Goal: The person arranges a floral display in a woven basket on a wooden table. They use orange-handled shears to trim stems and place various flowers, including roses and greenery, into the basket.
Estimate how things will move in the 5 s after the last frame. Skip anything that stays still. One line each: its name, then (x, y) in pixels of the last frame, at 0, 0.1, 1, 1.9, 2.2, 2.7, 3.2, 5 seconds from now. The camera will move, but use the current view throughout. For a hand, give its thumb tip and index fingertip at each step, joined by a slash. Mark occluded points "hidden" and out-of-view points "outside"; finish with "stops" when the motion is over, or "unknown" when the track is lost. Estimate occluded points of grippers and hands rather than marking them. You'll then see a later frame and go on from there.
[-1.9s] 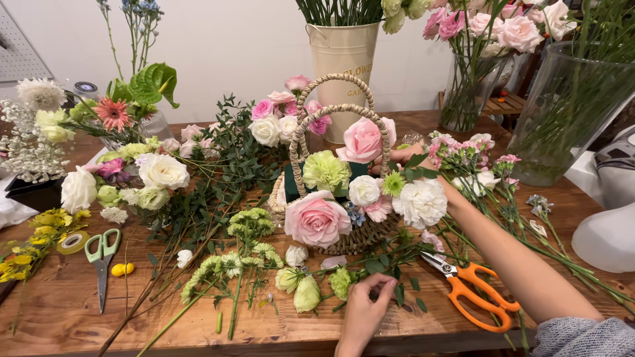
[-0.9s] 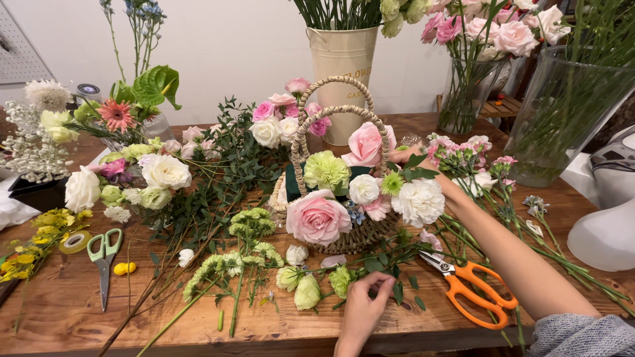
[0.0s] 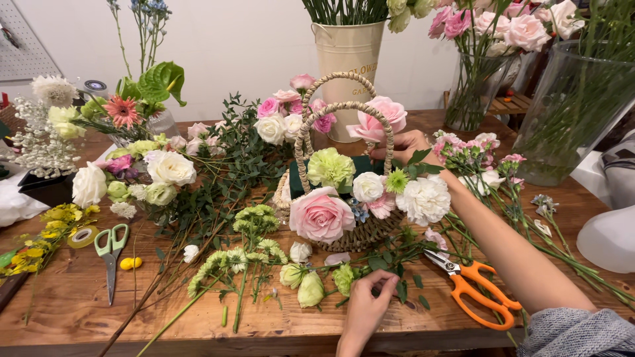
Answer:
pink rose: (378, 119) (378, 118) (374, 135) (378, 136) (380, 130) (389, 114) (381, 124) (371, 139)
right hand: (373, 155)/(370, 152) (372, 155)/(370, 151) (373, 173)/(370, 164) (380, 173)/(369, 155) (375, 164)/(371, 157) (387, 146)/(380, 142) (382, 150)/(376, 144) (383, 165)/(375, 159)

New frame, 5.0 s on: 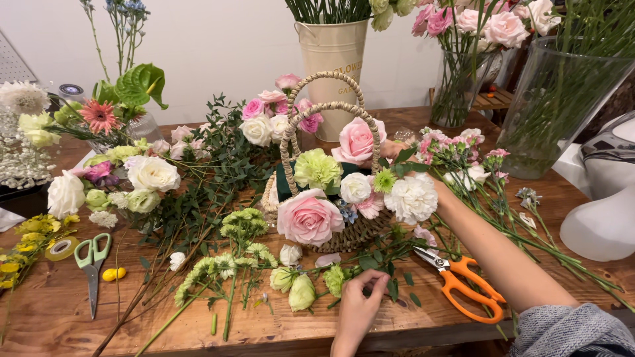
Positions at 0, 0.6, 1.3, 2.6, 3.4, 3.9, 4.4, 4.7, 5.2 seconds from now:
orange-handled shears: (459, 281) (459, 281) (459, 281) (459, 281) (456, 293) (469, 286) (359, 318) (262, 308) (219, 271)
left hand: (386, 277)/(391, 285) (386, 276)/(391, 285) (384, 275)/(388, 284) (323, 286)/(330, 282) (327, 315)/(330, 309) (289, 309)/(292, 305) (103, 290)/(116, 283) (160, 240)/(163, 232) (171, 213)/(176, 208)
right hand: (372, 166)/(363, 160) (361, 167)/(358, 158) (374, 160)/(360, 154) (434, 154)/(424, 141) (460, 309)/(455, 269) (458, 308)/(449, 276) (347, 352)/(331, 325) (251, 330)/(242, 295) (213, 288)/(220, 258)

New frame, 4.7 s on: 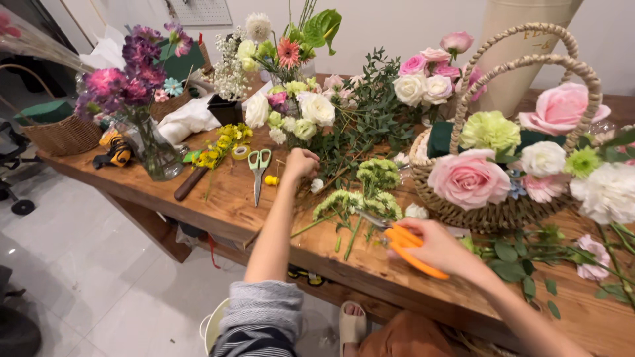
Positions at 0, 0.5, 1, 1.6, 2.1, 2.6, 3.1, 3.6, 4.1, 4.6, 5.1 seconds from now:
orange-handled shears: (405, 243) (371, 201) (367, 192) (358, 190) (459, 275) outside outside stops
small green leaf sprig: hidden (343, 135) (334, 146) (333, 148) (378, 152) (480, 183) (534, 253) (520, 230) (567, 122) (595, 117) (568, 137)
left hand: (317, 165)/(319, 159) (337, 143)/(340, 140) (327, 156)/(329, 151) (332, 156)/(333, 153) (378, 169)/(383, 173) (499, 226)/(494, 223) (547, 267)/(539, 267) (557, 253)/(555, 252) (555, 126)/(558, 128) (572, 136)/(578, 127) (541, 143)/(537, 137)
right hand: (392, 256)/(388, 226) (363, 213)/(371, 191) (359, 204)/(372, 182) (353, 198)/(363, 174) (432, 287)/(437, 263) outside (535, 266)/(507, 257) (556, 288)/(543, 305) (618, 264)/(609, 253) (605, 142)/(614, 132) (608, 145)/(606, 136)

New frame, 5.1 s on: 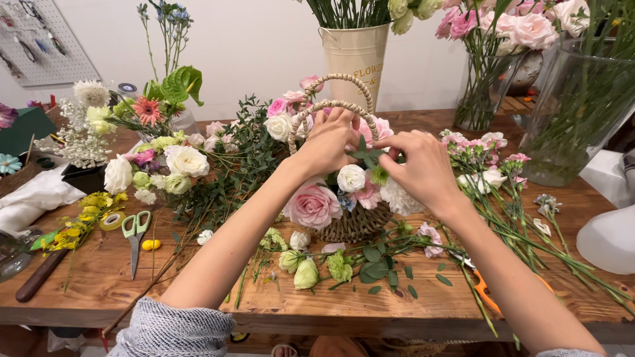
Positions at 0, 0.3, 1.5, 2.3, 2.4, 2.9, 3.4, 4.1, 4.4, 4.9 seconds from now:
small white pompon flower: (205, 237) (205, 237) (205, 237) (205, 237) (205, 237) (205, 237) (205, 237) (204, 237) (197, 236) (277, 145)
left hand: (355, 161)/(351, 156) (354, 165)/(352, 161) (347, 158)/(363, 162) (353, 162)/(353, 164) (360, 158)/(350, 164) (354, 162)/(347, 165) (243, 209)/(242, 203) (184, 242)/(193, 237) (177, 237)/(178, 239) (278, 156)/(282, 152)
right hand: (381, 156)/(377, 151) (419, 151)/(410, 147) (475, 182)/(467, 177) (477, 187)/(469, 181) (479, 187)/(470, 181) (481, 188)/(472, 182) (456, 253)/(453, 255) (413, 274)/(408, 269) stops

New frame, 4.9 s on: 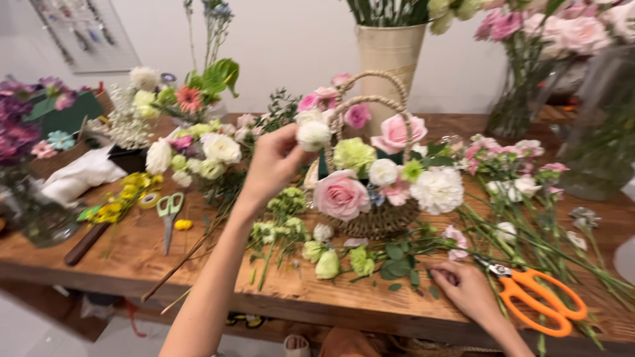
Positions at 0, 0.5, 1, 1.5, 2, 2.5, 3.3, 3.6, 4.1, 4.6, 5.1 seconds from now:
small white pompon flower: (313, 135) (395, 139) (400, 141) (396, 138) (397, 138) (396, 143) (396, 152) stops
left hand: (314, 145)/(318, 141) (384, 142)/(384, 153) (389, 148)/(394, 156) (394, 153)/(376, 154) (390, 150)/(376, 154) (380, 150)/(371, 150) (370, 154)/(371, 157) (377, 154)/(370, 160) (380, 137)/(391, 141) (336, 134)/(349, 131) (324, 148)/(337, 137)

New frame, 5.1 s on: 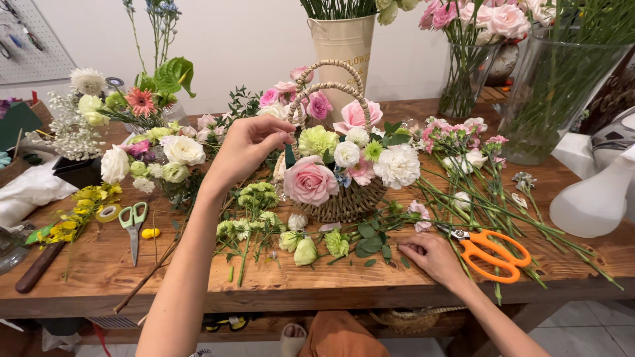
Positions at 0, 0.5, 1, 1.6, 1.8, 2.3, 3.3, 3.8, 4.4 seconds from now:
small green leaf sprig: hidden hidden hidden hidden hidden hidden (255, 243) (339, 212) (335, 116)
left hand: (287, 137)/(299, 126) (249, 146)/(261, 136) (241, 178)/(250, 167) (207, 226)/(212, 227) (194, 245)/(196, 245) (219, 226)/(225, 227) (260, 236)/(261, 238) (350, 245)/(347, 247) (335, 125)/(342, 117)
right hand: (402, 248)/(400, 244) (405, 246)/(398, 241) (403, 249)/(397, 244) (404, 249)/(399, 247) (400, 251)/(396, 247) (404, 248)/(402, 246) (422, 245)/(415, 237) (344, 256)/(340, 268) (386, 249)/(375, 256)

